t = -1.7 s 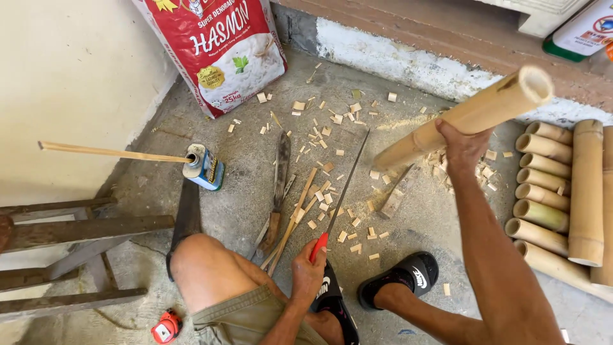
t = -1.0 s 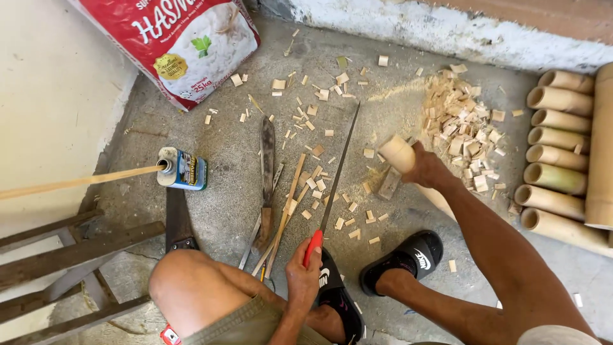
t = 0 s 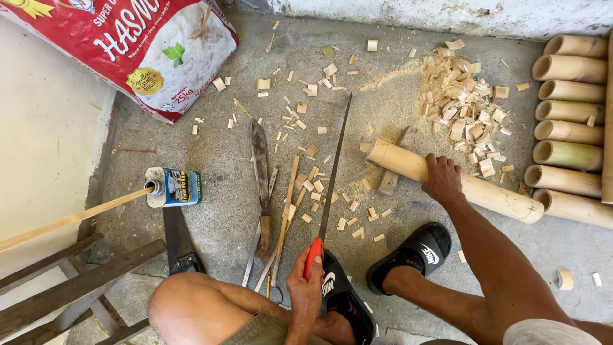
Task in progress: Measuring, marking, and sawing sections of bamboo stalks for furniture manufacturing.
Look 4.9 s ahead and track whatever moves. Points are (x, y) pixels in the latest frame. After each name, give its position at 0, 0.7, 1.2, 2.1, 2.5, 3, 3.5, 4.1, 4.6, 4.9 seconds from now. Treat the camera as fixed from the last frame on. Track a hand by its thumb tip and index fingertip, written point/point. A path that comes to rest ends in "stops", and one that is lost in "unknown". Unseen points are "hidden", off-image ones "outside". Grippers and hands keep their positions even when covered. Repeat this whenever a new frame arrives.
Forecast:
red-handled hand saw: (330, 187) (333, 203) (358, 202) (374, 181) (374, 186) (365, 197) (381, 172) (392, 156) (364, 206) (393, 158)
left hand: (318, 258)/(312, 246) (325, 268)/(313, 250) (329, 296)/(317, 271) (344, 265)/(336, 246) (345, 263)/(337, 245) (337, 267)/(332, 252) (350, 246)/(346, 233) (365, 215)/(360, 204) (338, 279)/(332, 263) (370, 219)/(366, 207)
right hand: (426, 184)/(430, 160) (439, 170)/(450, 167) (410, 178)/(423, 153) (395, 165)/(416, 154) (392, 154)/(414, 155) (390, 154)/(413, 155) (393, 153)/(415, 154) (392, 158)/(417, 155) (409, 179)/(421, 158) (411, 183)/(423, 158)

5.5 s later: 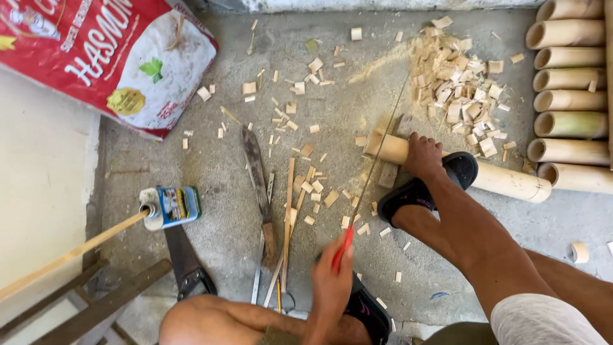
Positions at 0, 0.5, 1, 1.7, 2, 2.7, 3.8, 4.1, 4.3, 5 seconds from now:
red-handled hand saw: (371, 172) (374, 150) (372, 154) (352, 211) (370, 160) (353, 199) (369, 161) (357, 187) (367, 161) (348, 212)
left hand: (350, 248)/(345, 231) (356, 222)/(351, 211) (355, 225)/(349, 215) (334, 285)/(327, 269) (351, 229)/(347, 219) (329, 280)/(325, 265) (351, 221)/(345, 210) (331, 262)/(328, 249) (347, 226)/(342, 217) (322, 293)/(317, 278)

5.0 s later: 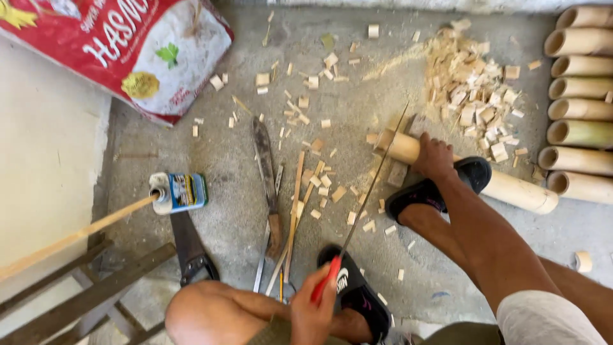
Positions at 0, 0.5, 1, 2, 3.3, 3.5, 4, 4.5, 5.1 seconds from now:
red-handled hand saw: (363, 205) (389, 149) (387, 163) (370, 211) (369, 207) (384, 167) (385, 157) (384, 161) (378, 172)
left hand: (331, 283)/(327, 268) (374, 212)/(368, 201) (366, 233)/(361, 221) (345, 280)/(339, 267) (344, 285)/(338, 269) (362, 238)/(357, 227) (365, 226)/(361, 218) (364, 228)/(358, 218) (355, 245)/(350, 233)

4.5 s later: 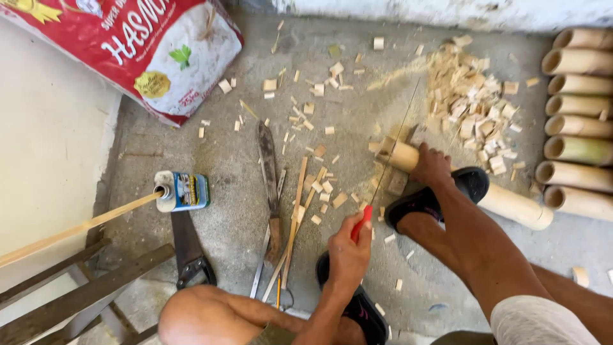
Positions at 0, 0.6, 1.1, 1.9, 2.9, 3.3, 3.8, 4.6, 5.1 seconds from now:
red-handled hand saw: (386, 163) (380, 173) (393, 151) (347, 178) (374, 185) (380, 180) (382, 174) (382, 178) (374, 199)
left hand: (366, 228)/(360, 218) (356, 245)/(351, 233) (370, 218)/(365, 207) (319, 260)/(313, 244) (340, 257)/(336, 242) (347, 248)/(343, 237) (352, 244)/(348, 234) (357, 233)/(352, 221) (344, 272)/(343, 255)
right hand: (411, 177)/(422, 149) (412, 176)/(423, 147) (414, 176)/(427, 148) (412, 163)/(426, 146) (422, 174)/(428, 148) (420, 172)/(430, 148) (419, 173)/(429, 148) (420, 169)/(428, 148) (418, 174)/(428, 151)

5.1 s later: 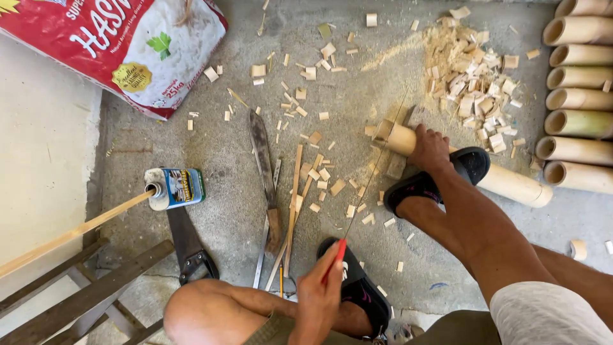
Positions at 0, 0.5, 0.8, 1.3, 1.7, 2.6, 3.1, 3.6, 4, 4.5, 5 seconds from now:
red-handled hand saw: (365, 192) (368, 187) (377, 167) (378, 157) (374, 168) (320, 177) stops
left hand: (338, 267)/(336, 249) (342, 262)/(339, 244) (350, 229)/(347, 216) (349, 226)/(347, 212) (349, 240)/(347, 224) (303, 248)/(300, 234) (308, 244)/(305, 232) (309, 244)/(305, 233) (312, 243)/(303, 233) (326, 244)/(308, 227) (320, 239)/(307, 221)
right hand: (410, 162)/(420, 137) (407, 158)/(418, 130) (408, 156)/(419, 128) (408, 161)/(420, 134) (410, 160)/(420, 132) (410, 161)/(423, 132) (414, 162)/(425, 134) (417, 167)/(427, 140) (417, 159)/(421, 132) (416, 152)/(428, 129) (435, 159)/(469, 132)

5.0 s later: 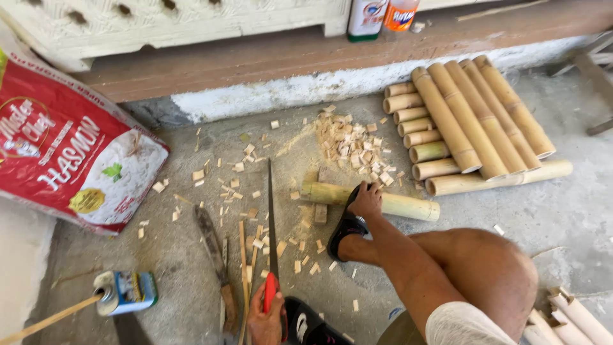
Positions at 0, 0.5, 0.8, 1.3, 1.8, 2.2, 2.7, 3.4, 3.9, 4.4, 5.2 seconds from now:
red-handled hand saw: (272, 240) (269, 240) (271, 241) (269, 239) (272, 237) (295, 227) (300, 219) (308, 224) (307, 223) (307, 231) (305, 257)
long bamboo stalk section: (371, 200) (370, 202) (368, 204) (368, 203) (369, 203) (378, 212) stops
left hand: (280, 295)/(266, 285) (269, 295)/(259, 288) (278, 292)/(260, 284) (275, 293)/(260, 284) (276, 296)/(261, 284) (291, 295)/(279, 282) (291, 285)/(281, 274) (301, 291)/(291, 279) (302, 286)/(295, 276) (302, 294)/(295, 284) (298, 336)/(286, 321)
right hand: (351, 207)/(364, 183) (349, 207)/(364, 183) (350, 207)/(361, 185) (347, 212)/(361, 185) (347, 211)/(356, 186) (333, 217)/(338, 194) (339, 218)/(338, 197) (320, 201)/(336, 200) stops

